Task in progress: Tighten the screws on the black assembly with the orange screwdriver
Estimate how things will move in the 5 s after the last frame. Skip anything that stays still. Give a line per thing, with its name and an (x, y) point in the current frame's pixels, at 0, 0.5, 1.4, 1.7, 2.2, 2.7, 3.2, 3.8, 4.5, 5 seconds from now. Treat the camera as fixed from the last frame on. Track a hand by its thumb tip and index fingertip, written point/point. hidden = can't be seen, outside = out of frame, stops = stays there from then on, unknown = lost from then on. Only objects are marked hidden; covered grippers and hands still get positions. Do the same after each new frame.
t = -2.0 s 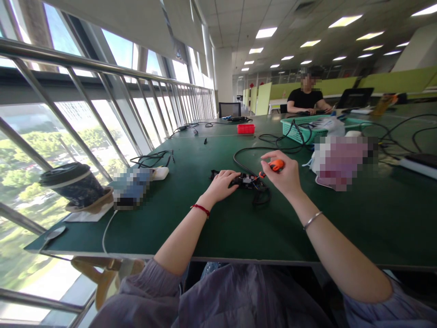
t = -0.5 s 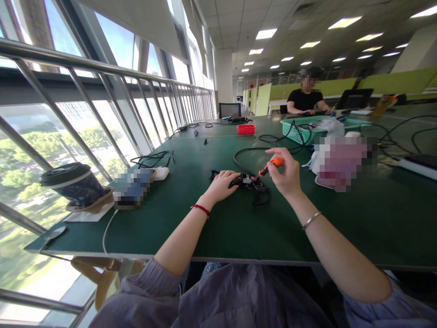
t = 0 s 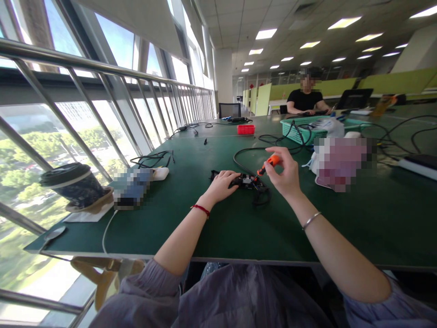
left hand: (237, 186)/(242, 175) (237, 186)/(242, 175) (235, 184)/(241, 175) (229, 182)/(240, 175) (231, 183)/(241, 175) (231, 184)/(240, 176) (233, 185)/(240, 176) (231, 180)/(240, 175) (231, 184)/(240, 176) (231, 184)/(240, 176)
right hand: (265, 164)/(266, 154) (264, 164)/(265, 154) (263, 163)/(264, 161) (264, 164)/(263, 159) (261, 165)/(262, 157) (261, 165)/(264, 171) (262, 162)/(265, 169) (267, 163)/(267, 160) stops

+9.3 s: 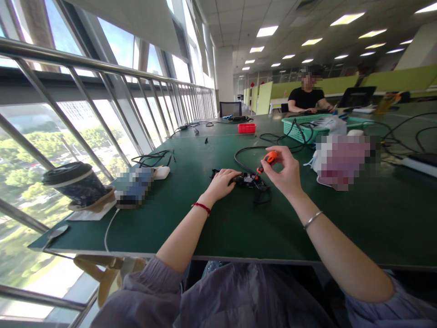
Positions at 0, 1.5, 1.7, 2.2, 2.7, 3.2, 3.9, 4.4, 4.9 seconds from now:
right hand: (262, 163)/(266, 154) (264, 164)/(265, 154) (264, 163)/(265, 157) (263, 162)/(264, 162) (263, 162)/(264, 161) (263, 162)/(264, 158) (262, 164)/(263, 157) (262, 164)/(264, 154) (262, 163)/(264, 153)

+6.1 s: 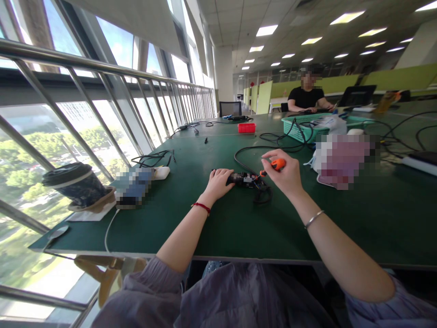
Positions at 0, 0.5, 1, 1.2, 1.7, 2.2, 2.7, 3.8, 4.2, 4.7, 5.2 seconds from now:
right hand: (262, 162)/(264, 159) (263, 161)/(264, 160) (263, 160)/(268, 159) (264, 161)/(267, 154) (264, 161)/(267, 156) (265, 161)/(267, 154) (267, 161)/(267, 153) (269, 162)/(269, 153) (271, 160)/(272, 151) (270, 159)/(270, 159) (273, 154)/(272, 161)

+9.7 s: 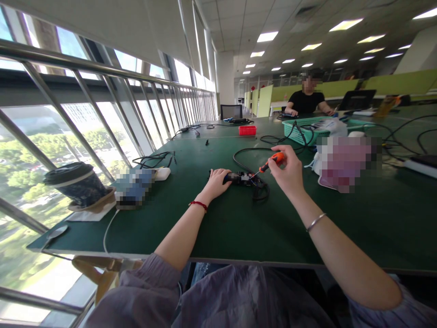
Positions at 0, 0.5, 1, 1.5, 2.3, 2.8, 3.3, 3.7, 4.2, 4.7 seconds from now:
orange screwdriver: (269, 163) (268, 163) (268, 163) (266, 165) (266, 167) (267, 168) (267, 166) (270, 169) (260, 167) (265, 162)
black assembly with cable: (236, 178) (236, 178) (236, 178) (236, 178) (237, 178) (237, 178) (236, 178) (235, 178) (205, 173) (167, 168)
left hand: (230, 181)/(232, 173) (230, 183)/(232, 172) (230, 184)/(232, 172) (230, 184)/(232, 172) (230, 184)/(232, 172) (231, 183)/(232, 172) (232, 180)/(234, 170) (233, 182)/(232, 176) (209, 176)/(205, 170) (169, 172)/(167, 167)
right hand: (269, 160)/(271, 152) (269, 161)/(271, 152) (267, 161)/(270, 153) (265, 162)/(266, 157) (264, 163)/(265, 158) (264, 163)/(264, 160) (264, 163)/(264, 159) (265, 165)/(262, 170) (256, 166)/(255, 169) (261, 164)/(259, 162)

